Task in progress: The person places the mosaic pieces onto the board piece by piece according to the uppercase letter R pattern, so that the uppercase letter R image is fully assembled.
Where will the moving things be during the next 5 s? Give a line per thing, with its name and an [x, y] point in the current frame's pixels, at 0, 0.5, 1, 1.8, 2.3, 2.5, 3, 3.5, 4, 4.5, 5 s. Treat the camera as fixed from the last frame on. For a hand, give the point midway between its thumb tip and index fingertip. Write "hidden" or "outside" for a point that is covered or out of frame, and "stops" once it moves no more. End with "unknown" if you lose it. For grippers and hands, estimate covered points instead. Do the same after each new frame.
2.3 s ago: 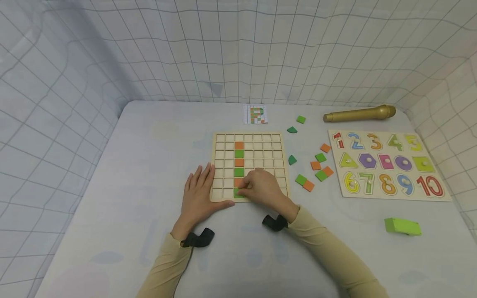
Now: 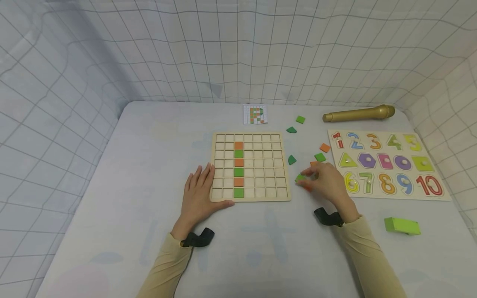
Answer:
light green square tile: [300, 179] [300, 179] [284, 159] [248, 145] stops
right hand: [293, 179] [291, 181] [276, 160] [241, 145] [239, 145] [240, 145] [241, 147] [268, 140] [296, 159] [299, 182] [299, 187]

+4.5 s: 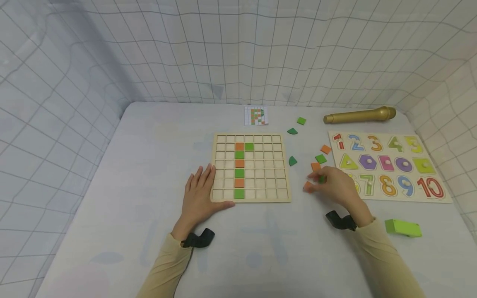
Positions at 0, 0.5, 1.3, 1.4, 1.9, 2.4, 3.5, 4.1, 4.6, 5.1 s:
orange square tile: [308, 187] [307, 188] [281, 151] [274, 146] [261, 144] stops
right hand: [300, 183] [299, 188] [274, 153] [266, 148] [253, 144] [251, 145] [253, 146] [274, 144] [282, 158] [286, 163]

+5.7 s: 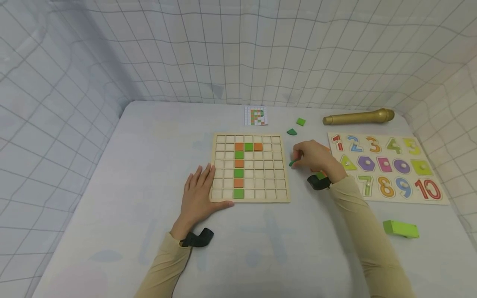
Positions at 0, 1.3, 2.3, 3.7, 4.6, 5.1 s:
dark green quarter-circle tile: [292, 163] [266, 145] stops
light green square tile: [301, 122] [301, 122] [301, 122] [300, 122] [301, 125] [284, 134]
right hand: [286, 163] [260, 146] [261, 148] [294, 121] [294, 125] [278, 136]

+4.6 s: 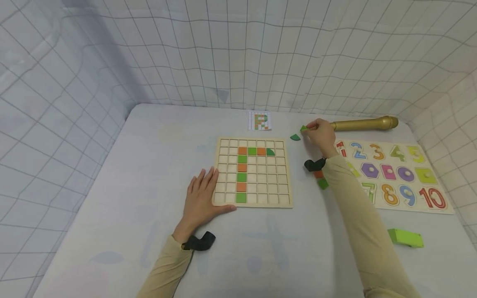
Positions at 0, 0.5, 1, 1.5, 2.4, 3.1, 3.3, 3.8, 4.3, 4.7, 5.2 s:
light green square tile: [304, 130] [288, 139] [273, 158] stops
right hand: [297, 130] [282, 140] [268, 156] [265, 158] [265, 159] [266, 154] [273, 141] [289, 132] [289, 136] [289, 137] [282, 143]

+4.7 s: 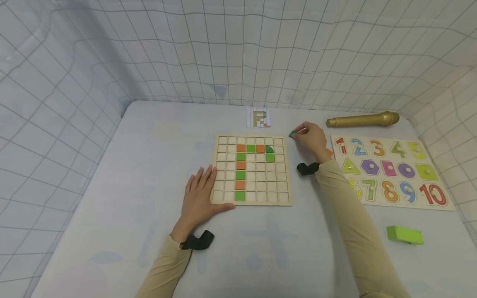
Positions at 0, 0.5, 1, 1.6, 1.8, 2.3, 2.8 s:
dark green quarter-circle tile: [293, 133] [287, 139] [274, 161] [270, 166] stops
right hand: [288, 134] [281, 140] [269, 161] [264, 164] [263, 164] [263, 165] [270, 160]

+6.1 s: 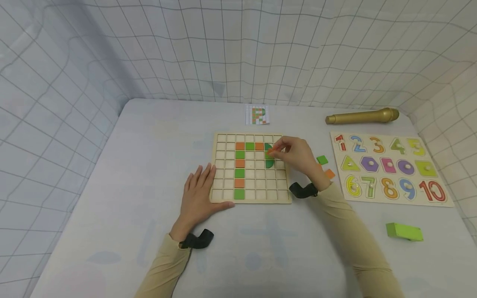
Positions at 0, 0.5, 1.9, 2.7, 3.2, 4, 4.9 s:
orange square tile: [272, 152] [261, 162] stops
light green square tile: [322, 160] [322, 160] [322, 160] [322, 160] [322, 160] [321, 160] [309, 152]
right hand: [265, 153] [254, 163] [252, 165] [278, 147] [308, 144] [313, 159] [301, 152]

